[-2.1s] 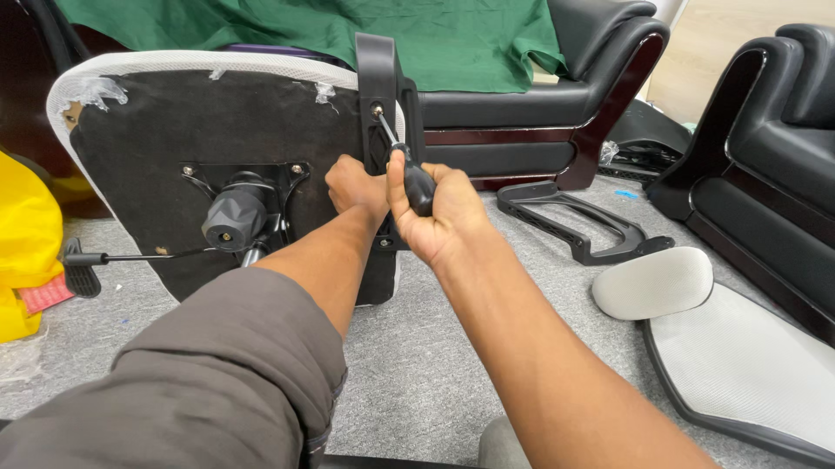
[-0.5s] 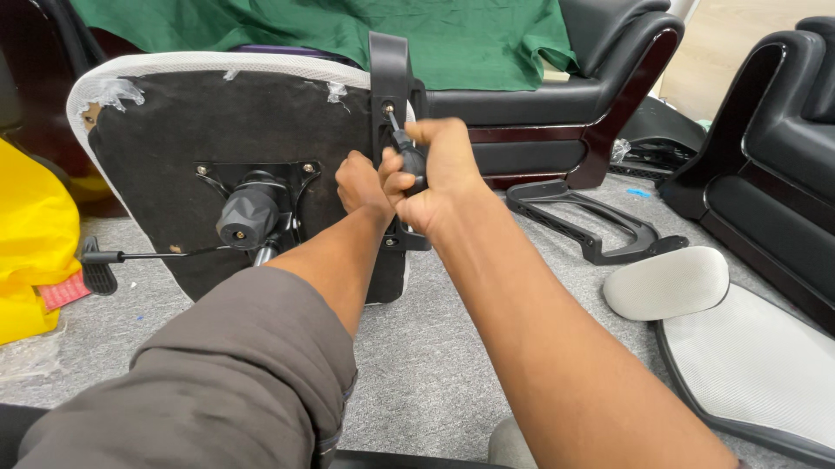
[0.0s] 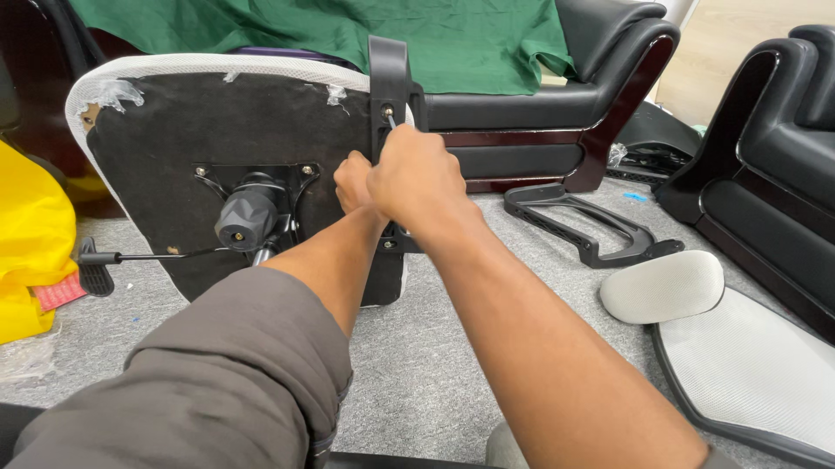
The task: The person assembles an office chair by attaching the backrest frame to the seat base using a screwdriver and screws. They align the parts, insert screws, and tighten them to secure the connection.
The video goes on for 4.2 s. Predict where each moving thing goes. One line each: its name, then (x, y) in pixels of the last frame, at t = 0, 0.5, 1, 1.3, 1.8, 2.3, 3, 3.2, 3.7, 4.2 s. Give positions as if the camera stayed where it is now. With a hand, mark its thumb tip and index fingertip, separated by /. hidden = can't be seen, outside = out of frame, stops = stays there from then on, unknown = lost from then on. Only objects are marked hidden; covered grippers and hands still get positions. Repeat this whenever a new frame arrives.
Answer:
black-handled screwdriver: (399, 135) (414, 164) (466, 256) (456, 248) (445, 206) (433, 190) (436, 198) (439, 197) (434, 198) (432, 208)
black plastic armrest frame: (393, 137) (395, 138) (396, 149) (401, 154) (399, 157) (400, 159) (416, 169) (420, 169) (416, 164) (417, 163)
left hand: (396, 166)/(371, 171) (403, 178)/(373, 176) (390, 241)/(377, 233) (390, 248)/(375, 232) (392, 243)/(380, 234) (391, 243)/(381, 234) (393, 248)/(378, 233) (396, 251)/(368, 243) (396, 249)/(374, 248) (392, 247)/(376, 247)
right hand: (386, 170)/(400, 167) (420, 155)/(409, 161) (453, 266)/(451, 266) (434, 261)/(444, 261) (428, 220)/(426, 213) (407, 224)/(412, 202) (415, 235)/(412, 212) (418, 235)/(415, 209) (414, 235)/(416, 209) (395, 247)/(424, 216)

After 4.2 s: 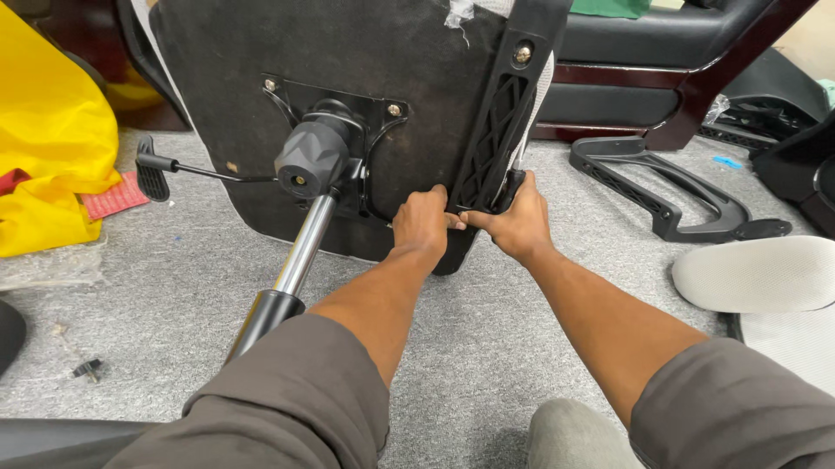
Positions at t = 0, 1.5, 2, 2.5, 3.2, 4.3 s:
black-handled screwdriver: (517, 176) (509, 181) (510, 179) (505, 182) (504, 192) (503, 193)
black plastic armrest frame: (508, 115) (498, 106) (500, 101) (494, 106) (495, 106) (490, 111)
right hand: (464, 218)/(505, 184) (467, 208)/(501, 194) (464, 210)/(498, 197) (465, 206)/(496, 195) (460, 222)/(487, 211) (482, 239)/(494, 221)

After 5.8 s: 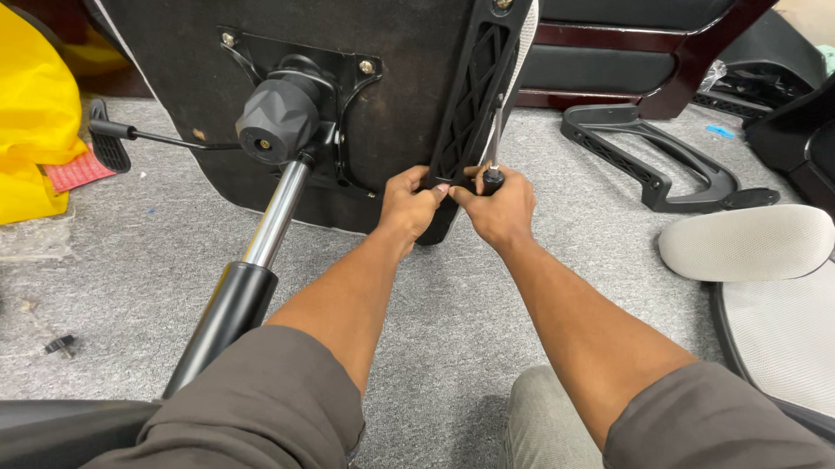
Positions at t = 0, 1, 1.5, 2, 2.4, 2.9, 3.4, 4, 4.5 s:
black-handled screwdriver: (493, 175) (488, 201) (487, 181) (484, 174) (480, 176) (477, 173) (504, 170) (487, 109) (494, 102)
black plastic armrest frame: (484, 78) (478, 78) (479, 73) (475, 77) (485, 79) (483, 81) (480, 84) (476, 66) (478, 62)
left hand: (445, 183)/(445, 175) (445, 179)/(425, 171) (441, 176)/(425, 171) (438, 185)/(424, 172) (444, 186)/(436, 175) (445, 180)/(426, 167) (442, 180)/(431, 170) (443, 178)/(434, 155) (441, 179)/(430, 153)
right hand: (452, 190)/(474, 197) (462, 202)/(473, 212) (459, 195)/(476, 172) (453, 185)/(463, 179) (455, 187)/(462, 181) (453, 184)/(466, 179) (472, 165)/(491, 174) (484, 98)/(461, 96) (490, 92)/(468, 101)

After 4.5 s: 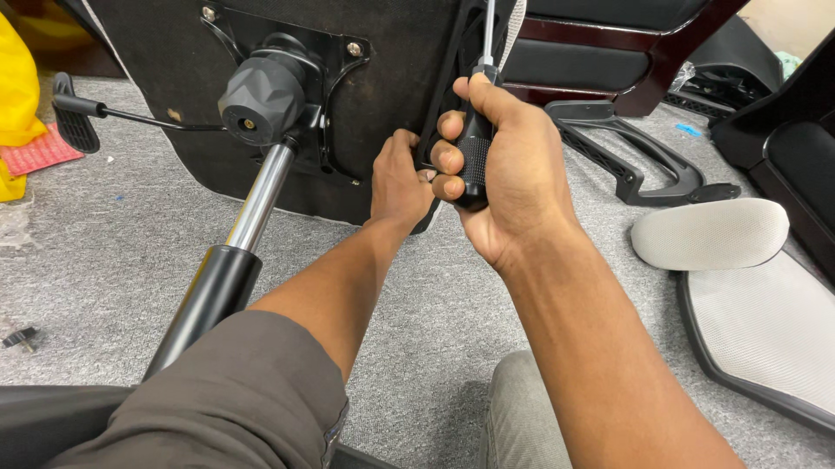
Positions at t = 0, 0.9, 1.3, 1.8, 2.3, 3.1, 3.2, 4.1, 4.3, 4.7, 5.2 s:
black-handled screwdriver: (483, 86) (565, 62) (498, 65) (488, 72) (511, 157) (473, 152) (473, 153) (478, 165) (461, 211) (421, 238) (425, 234)
black plastic armrest frame: (466, 52) (463, 69) (461, 71) (462, 63) (461, 73) (461, 73) (460, 74) (458, 73) (462, 74) (465, 68) (468, 58)
left hand: (428, 169)/(417, 143) (428, 168)/(416, 146) (429, 170)/(418, 148) (430, 170)/(417, 147) (425, 163)/(408, 146) (429, 153)/(410, 155) (429, 154)/(411, 157) (416, 156)/(409, 152) (421, 156)/(414, 154) (421, 156)/(417, 150) (424, 151)/(421, 161)
right hand: (479, 75)/(457, 84) outside (478, 23)/(475, 44) (481, 63)/(461, 85) (487, 168)/(481, 160) (436, 168)/(468, 168) (434, 170)/(467, 171) (462, 188)/(473, 160) (441, 213)/(466, 202) (412, 229)/(414, 234) (421, 249)/(422, 231)

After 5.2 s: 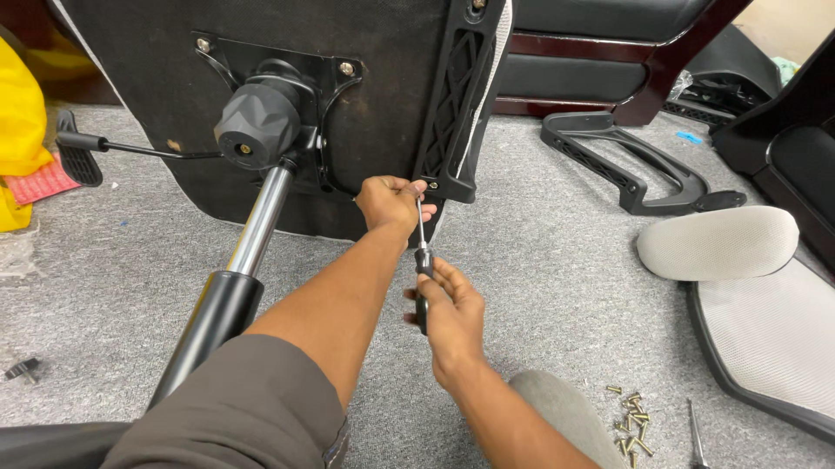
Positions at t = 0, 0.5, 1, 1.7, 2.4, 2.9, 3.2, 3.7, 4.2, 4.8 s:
black-handled screwdriver: (424, 263) (418, 263) (423, 255) (431, 256) (423, 254) (430, 251) stops
right hand: (420, 280)/(421, 260) (404, 281)/(416, 272) (410, 275)/(418, 264) (440, 270)/(424, 270) (430, 271)/(415, 283) (418, 264)/(416, 273) (441, 245)/(412, 253) (426, 244)/(410, 244) (423, 257)/(408, 265) (417, 257)/(407, 261)

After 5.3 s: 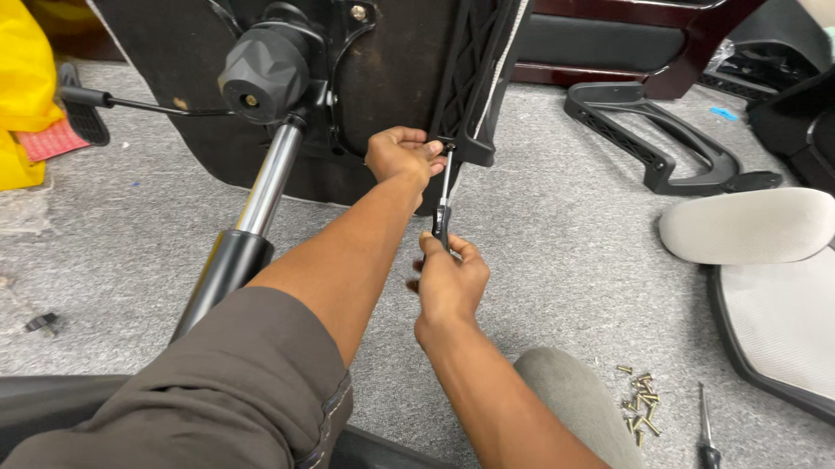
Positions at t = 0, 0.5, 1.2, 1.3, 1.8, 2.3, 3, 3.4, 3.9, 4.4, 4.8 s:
black-handled screwdriver: (442, 216) (442, 216) (437, 221) (441, 218) (447, 217) (462, 212) (513, 63) (514, 61) outside (537, 10) (543, 44)
left hand: (434, 146)/(427, 138) (434, 144)/(427, 136) (432, 144)/(426, 136) (431, 145)/(425, 137) (429, 146)/(425, 138) (428, 147)/(421, 139) (432, 147)/(425, 142) (434, 151)/(429, 144) (446, 160)/(432, 143) stops
right hand: (425, 236)/(434, 239) (454, 214)/(430, 233) (432, 228)/(430, 239) (423, 235)/(428, 238) (451, 219)/(437, 223) (446, 235)/(449, 235) (506, 94)/(500, 99) (505, 92)/(494, 102) outside (552, 41)/(540, 61) outside

